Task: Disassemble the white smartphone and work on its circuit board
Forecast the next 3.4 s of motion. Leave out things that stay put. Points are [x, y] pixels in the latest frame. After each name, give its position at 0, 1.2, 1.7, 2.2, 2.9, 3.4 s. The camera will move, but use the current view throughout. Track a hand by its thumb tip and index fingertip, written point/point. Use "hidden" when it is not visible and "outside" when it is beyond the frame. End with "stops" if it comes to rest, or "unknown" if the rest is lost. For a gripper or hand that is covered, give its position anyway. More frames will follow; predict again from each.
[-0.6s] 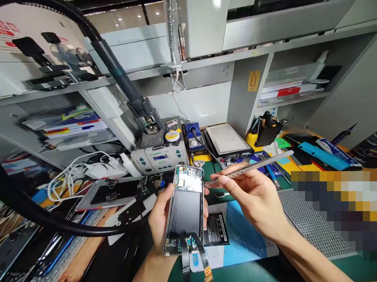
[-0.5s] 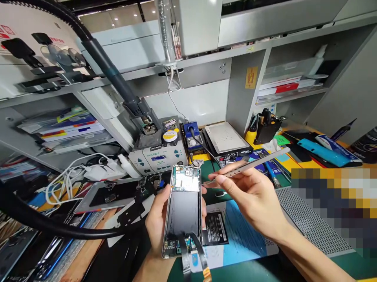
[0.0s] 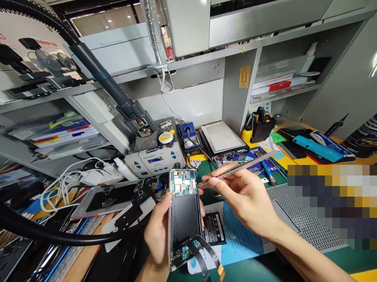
opened white smartphone: [185, 213] [181, 214] [179, 214] [188, 201] [187, 202] hidden
long metal tweezers: [240, 168] [241, 178] [244, 189] [247, 190] [248, 193] [250, 192]
left hand: [170, 191]/[200, 193] [166, 189]/[199, 197] [164, 189]/[200, 197] [184, 184]/[193, 176] [172, 188]/[184, 179] unknown
right hand: [211, 179]/[211, 180] [212, 185]/[211, 185] [215, 196]/[211, 193] [214, 194]/[211, 185] [216, 199]/[212, 189] [217, 197]/[215, 188]

